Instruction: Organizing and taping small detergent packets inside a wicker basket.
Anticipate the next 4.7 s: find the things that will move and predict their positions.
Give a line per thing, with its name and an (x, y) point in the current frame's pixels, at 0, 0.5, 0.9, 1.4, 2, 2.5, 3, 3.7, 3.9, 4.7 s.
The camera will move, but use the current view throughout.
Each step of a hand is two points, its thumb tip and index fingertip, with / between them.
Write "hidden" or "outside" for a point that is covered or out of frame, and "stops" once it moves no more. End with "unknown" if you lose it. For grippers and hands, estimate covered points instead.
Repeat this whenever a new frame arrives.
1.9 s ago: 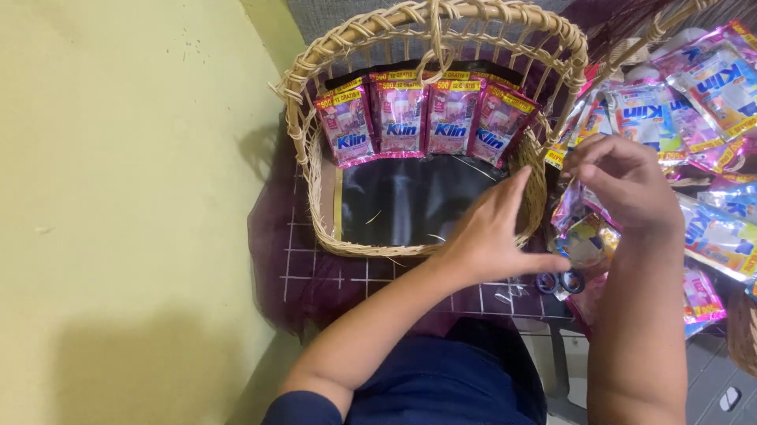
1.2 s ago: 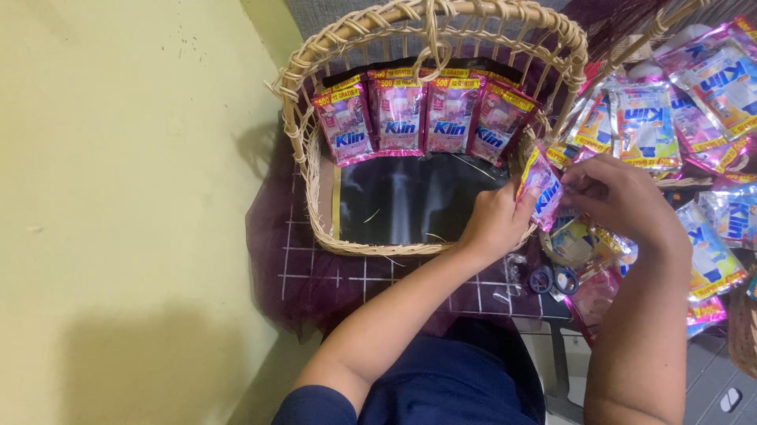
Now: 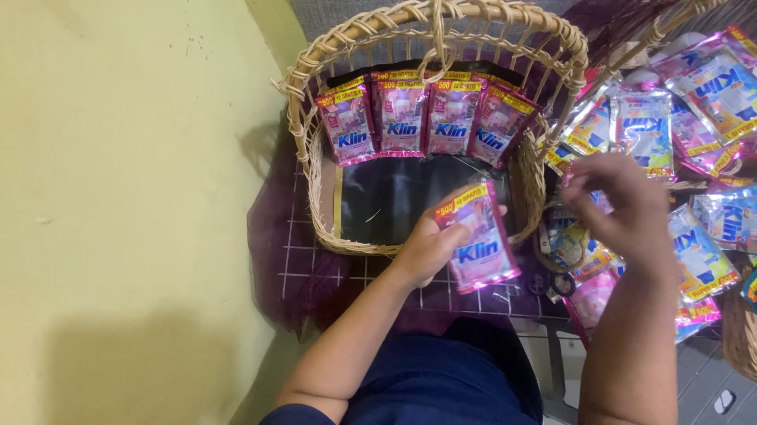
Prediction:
pink Klin detergent packet: (477, 236) (443, 263) (446, 270) (450, 270) (398, 214) (443, 171) (504, 145) stops
left hand: (477, 224)/(488, 191) (471, 261)/(467, 234) (470, 268)/(466, 243) (468, 265)/(470, 247) (392, 199)/(407, 197) (444, 152)/(438, 143) (501, 122)/(497, 110) (506, 180)/(503, 108) (502, 180)/(502, 114) (493, 180)/(501, 124)
right hand: (569, 185)/(572, 170) (481, 234)/(475, 234) (487, 228)/(483, 231) (495, 217)/(492, 220) (511, 267)/(511, 262) (481, 287)/(475, 278) (474, 285)/(465, 285) stops

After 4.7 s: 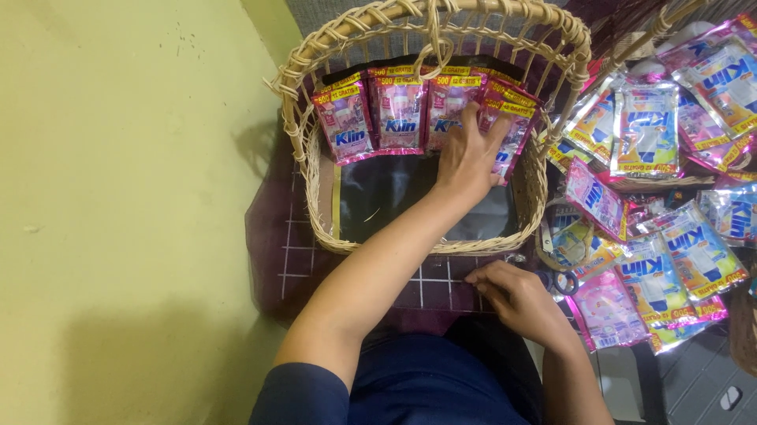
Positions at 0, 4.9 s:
pink Klin detergent packet: (596, 199) (676, 197)
right hand: (478, 286)/(469, 287) (689, 222)/(690, 221)

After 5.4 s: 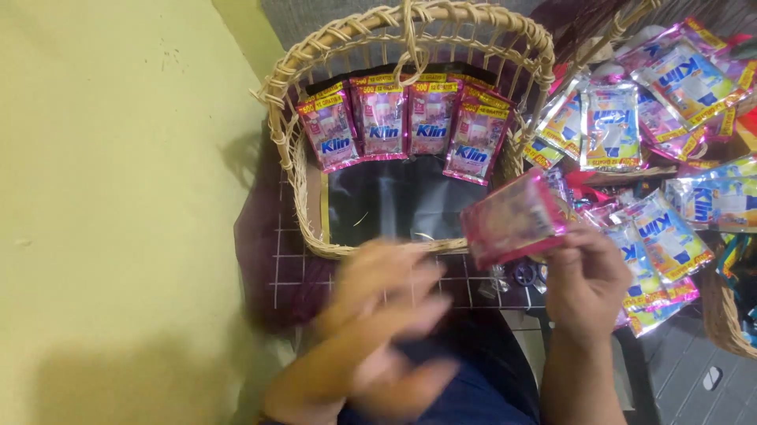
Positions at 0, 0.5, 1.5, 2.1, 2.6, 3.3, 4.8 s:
pink Klin detergent packet: (515, 220) (486, 230) (463, 267) (427, 227) (414, 212) (408, 209) (406, 206)
left hand: (476, 352)/(457, 283) (475, 248)/(484, 234) (443, 240)/(451, 251) (390, 212)/(396, 214) (375, 208)/(381, 200) (368, 209)/(373, 198) (362, 208)/(363, 199)
right hand: (562, 251)/(561, 240) (497, 252)/(495, 246) (547, 235)/(552, 241) (543, 239)/(545, 228) (565, 238)/(540, 264) (546, 231)/(528, 257) (506, 248)/(502, 243)

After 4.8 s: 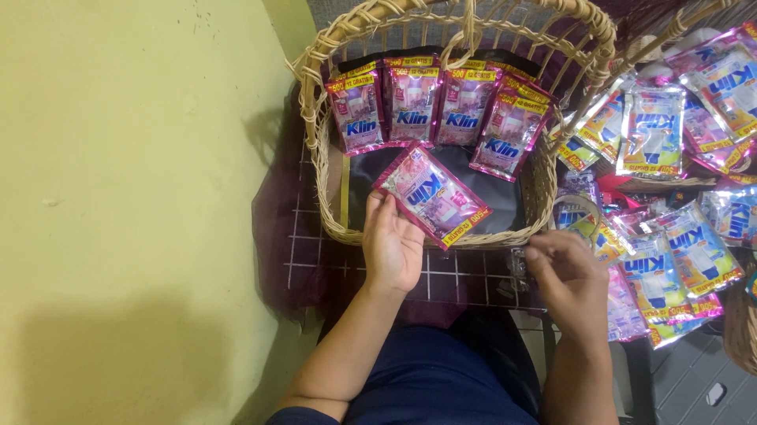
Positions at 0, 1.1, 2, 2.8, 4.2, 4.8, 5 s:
pink Klin detergent packet: (433, 197) (432, 195) (470, 183) (463, 123) (464, 121) stops
left hand: (388, 196)/(390, 187) (387, 195)/(389, 185) (457, 185)/(457, 159) (454, 118)/(443, 108) (451, 116)/(436, 97) (467, 142)/(460, 118) (463, 187)/(459, 165)
right hand: (534, 247)/(531, 242) (515, 262)/(512, 255) (492, 182)/(500, 164) (492, 189)/(500, 171) (476, 191)/(485, 168) (567, 179)/(572, 157) (667, 170)/(672, 150)

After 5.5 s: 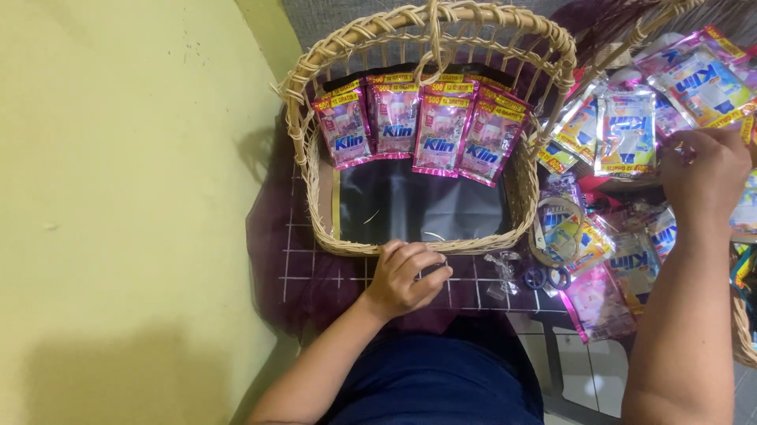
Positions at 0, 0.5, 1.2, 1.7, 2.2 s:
strip of pink detergent packets: (674, 123) (667, 103) (649, 114) hidden hidden
right hand: (674, 146)/(675, 136) (714, 119)/(707, 126) (746, 132)/(737, 123) unknown

